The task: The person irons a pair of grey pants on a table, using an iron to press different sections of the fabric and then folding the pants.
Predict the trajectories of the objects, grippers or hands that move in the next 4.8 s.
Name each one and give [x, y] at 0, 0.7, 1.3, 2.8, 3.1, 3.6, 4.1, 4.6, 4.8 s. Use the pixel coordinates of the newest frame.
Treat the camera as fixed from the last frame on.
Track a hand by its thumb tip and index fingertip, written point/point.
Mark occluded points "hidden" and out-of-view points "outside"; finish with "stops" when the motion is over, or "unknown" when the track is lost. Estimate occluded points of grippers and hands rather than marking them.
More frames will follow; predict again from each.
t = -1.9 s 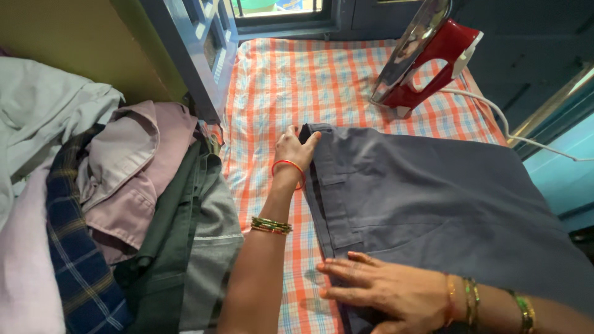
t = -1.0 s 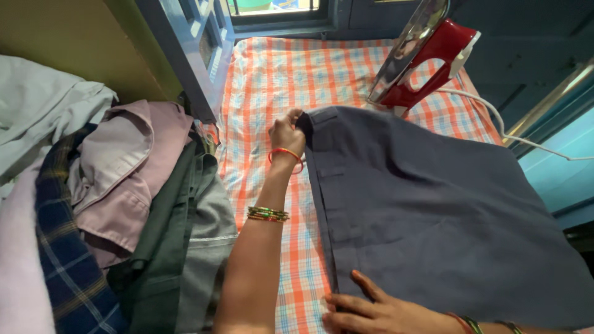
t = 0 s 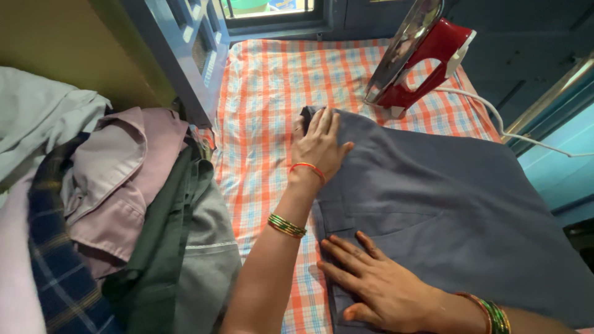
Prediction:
left hand: [352, 142]/[338, 114] [340, 156]/[329, 122] [340, 159]/[328, 121] [321, 136]/[313, 127] [312, 118]/[307, 123] [322, 127]/[310, 130] [325, 125]/[325, 114] [303, 140]/[322, 123] [314, 135]/[323, 121]
right hand: [341, 321]/[321, 261] [408, 149]/[397, 136] [431, 125]/[433, 125] [324, 183]/[315, 177] [319, 181]/[313, 171] [328, 179]/[318, 164] [321, 186]/[317, 156] [349, 226]/[324, 228] [350, 274]/[327, 261]

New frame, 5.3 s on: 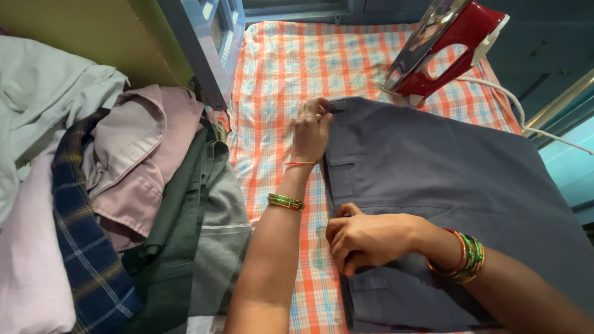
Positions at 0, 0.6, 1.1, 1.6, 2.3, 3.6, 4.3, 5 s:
left hand: [330, 115]/[327, 101] [325, 124]/[319, 117] [317, 109]/[316, 105] [321, 122]/[321, 134] [309, 109]/[310, 104] [383, 171]/[370, 114] [377, 174]/[366, 114] [375, 176]/[367, 113]
right hand: [351, 285]/[349, 278] [361, 290]/[345, 267] [347, 270]/[338, 249] [372, 315]/[354, 243] [370, 316]/[336, 272] [490, 120]/[486, 119] [483, 134]/[497, 131] [501, 123]/[505, 127]

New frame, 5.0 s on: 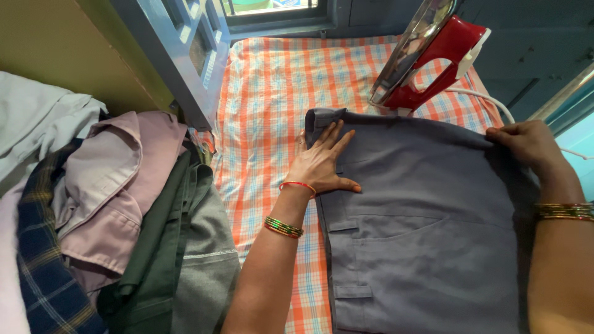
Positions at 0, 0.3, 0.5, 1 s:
right hand: [490, 133]/[494, 136] [499, 139]/[501, 144] [509, 153]/[505, 147] [519, 136]/[522, 150]

